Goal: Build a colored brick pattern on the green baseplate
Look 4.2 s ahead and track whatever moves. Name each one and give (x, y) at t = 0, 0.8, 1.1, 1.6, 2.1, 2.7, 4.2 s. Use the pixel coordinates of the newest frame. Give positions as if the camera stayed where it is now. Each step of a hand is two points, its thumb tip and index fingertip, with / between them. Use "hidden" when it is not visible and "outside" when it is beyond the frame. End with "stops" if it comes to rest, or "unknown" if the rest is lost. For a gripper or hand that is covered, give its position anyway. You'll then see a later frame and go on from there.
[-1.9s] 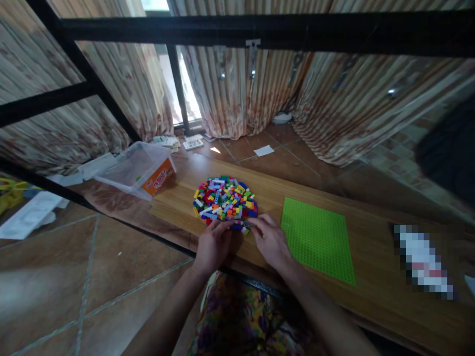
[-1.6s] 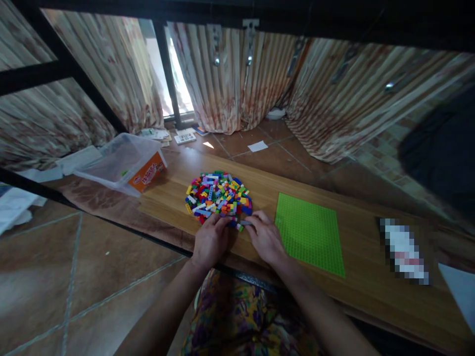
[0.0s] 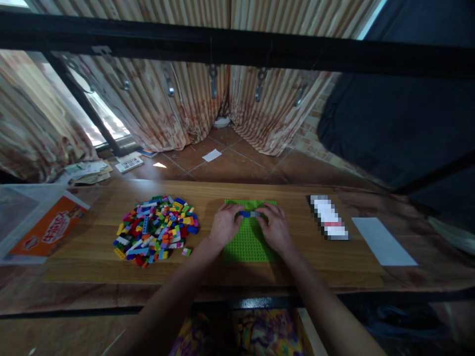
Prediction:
right hand: (259, 216)/(255, 213) (254, 216)/(251, 213) (254, 216)/(251, 214) (254, 215)/(251, 213) (254, 215)/(250, 213) (253, 216)/(250, 214) (248, 213)/(245, 211)

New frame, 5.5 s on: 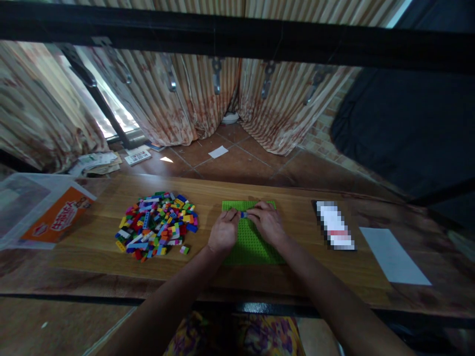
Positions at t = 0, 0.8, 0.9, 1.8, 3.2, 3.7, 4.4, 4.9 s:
dark blue brick: (243, 215) (241, 214) (235, 222) stops
small orange brick: hidden hidden hidden hidden hidden (168, 238) (218, 278) (253, 248)
small purple brick: hidden hidden hidden hidden (162, 232) (166, 239) (200, 248) (225, 254)
left hand: (235, 224)/(242, 215) (231, 221)/(244, 216) (229, 221)/(241, 211) (224, 280)/(228, 260) (227, 280)/(231, 268) (192, 272)/(198, 267) (215, 278)/(220, 283) (227, 254)/(231, 250)
right hand: (249, 215)/(245, 214) (249, 217)/(246, 214) (250, 219)/(247, 215) (238, 226)/(236, 219) (166, 245)/(157, 243) (170, 242)/(167, 238) (218, 283)/(212, 280) (257, 251)/(254, 242)

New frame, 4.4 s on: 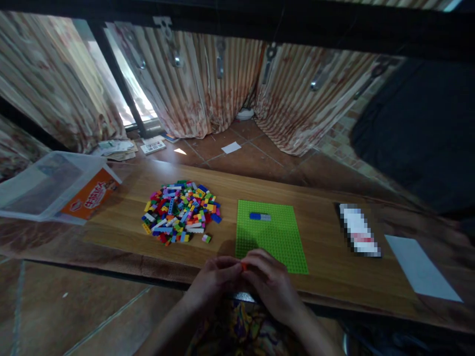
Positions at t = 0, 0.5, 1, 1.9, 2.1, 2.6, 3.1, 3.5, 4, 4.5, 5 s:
small orange brick: (244, 267) (279, 242) (280, 218) (272, 217) stops
small purple brick: (226, 236) (251, 245) (243, 236) (245, 239) (244, 238) (245, 238) (242, 238) (234, 237) hidden hidden hidden
left hand: (243, 266)/(245, 272) (254, 245)/(255, 242) (247, 240)/(247, 235) (247, 242)/(249, 237) (248, 241)/(249, 237) (248, 243)/(249, 236) (244, 243)/(245, 237) (234, 241)/(242, 236) (182, 253)/(181, 242) (178, 250)/(176, 240) (152, 245)/(149, 235)
right hand: (243, 272)/(238, 269) (284, 246)/(279, 237) (279, 221)/(277, 217) (272, 218)/(268, 218) (271, 219)/(268, 219) (273, 221)/(271, 211) (257, 248)/(253, 237) (237, 241)/(230, 234) (208, 234)/(203, 229) (199, 238)/(192, 233) (172, 225)/(172, 220)

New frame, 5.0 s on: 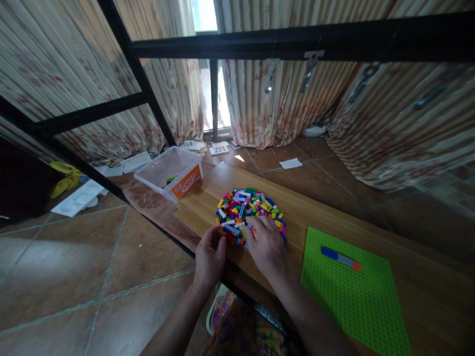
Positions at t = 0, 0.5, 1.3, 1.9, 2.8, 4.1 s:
dark green brick: hidden hidden (247, 212) (310, 261) (333, 271) (332, 258)
left hand: (225, 237)/(223, 228) (230, 221)/(230, 210) (230, 215)/(238, 202) (311, 263)/(311, 258) (327, 267)/(329, 272) (320, 271)/(324, 260)
right hand: (246, 226)/(244, 221) (256, 216)/(251, 209) (245, 217)/(246, 210) (311, 269)/(308, 252) (337, 282)/(332, 260) (335, 267)/(331, 252)

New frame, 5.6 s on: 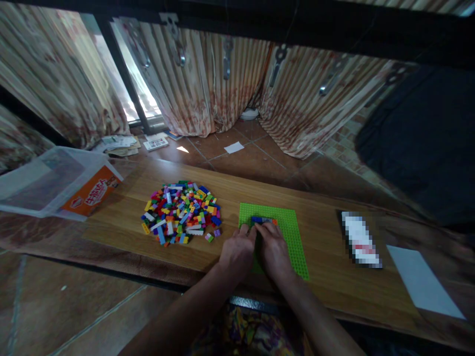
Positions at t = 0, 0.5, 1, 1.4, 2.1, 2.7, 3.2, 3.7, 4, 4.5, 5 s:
left hand: (249, 243)/(256, 230) (246, 242)/(255, 225) (280, 207)/(275, 195) (280, 204)/(275, 197) (281, 206)/(274, 200) (258, 187)/(261, 188) (193, 259)/(194, 245) (173, 255)/(172, 241) (160, 257)/(161, 242) (182, 252)/(186, 246) (188, 260)/(191, 252)
right hand: (262, 236)/(252, 225) (276, 238)/(263, 220) (275, 263)/(264, 251) (273, 265)/(264, 251) (272, 269)/(266, 252) (273, 266)/(265, 253) (284, 266)/(278, 255) (214, 259)/(210, 254) (182, 248)/(182, 237) (190, 257)/(184, 248) (189, 262)/(186, 253)

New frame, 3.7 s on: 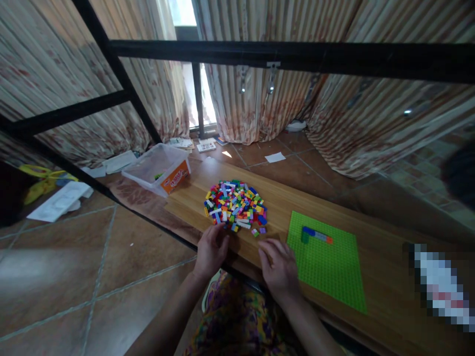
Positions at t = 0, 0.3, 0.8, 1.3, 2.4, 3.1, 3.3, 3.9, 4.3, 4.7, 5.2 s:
small light blue brick: hidden hidden (240, 234) (243, 236) (232, 235) (264, 248) (282, 250) (307, 242) stops
left hand: (227, 236)/(227, 225) (218, 235)/(219, 224) (239, 234)/(240, 231) (246, 241)/(245, 236) (234, 235)/(233, 231) (268, 247)/(260, 245) (281, 253)/(275, 249) (298, 250)/(301, 235) (298, 250)/(304, 234) stops
right hand: (262, 249)/(257, 244) (233, 233)/(234, 224) (243, 240)/(239, 232) (246, 243)/(242, 236) (244, 231)/(238, 235) (267, 253)/(261, 248) (288, 257)/(282, 250) (309, 248)/(307, 244) (318, 248)/(313, 245) (313, 245)/(308, 245) (313, 245)/(308, 247)

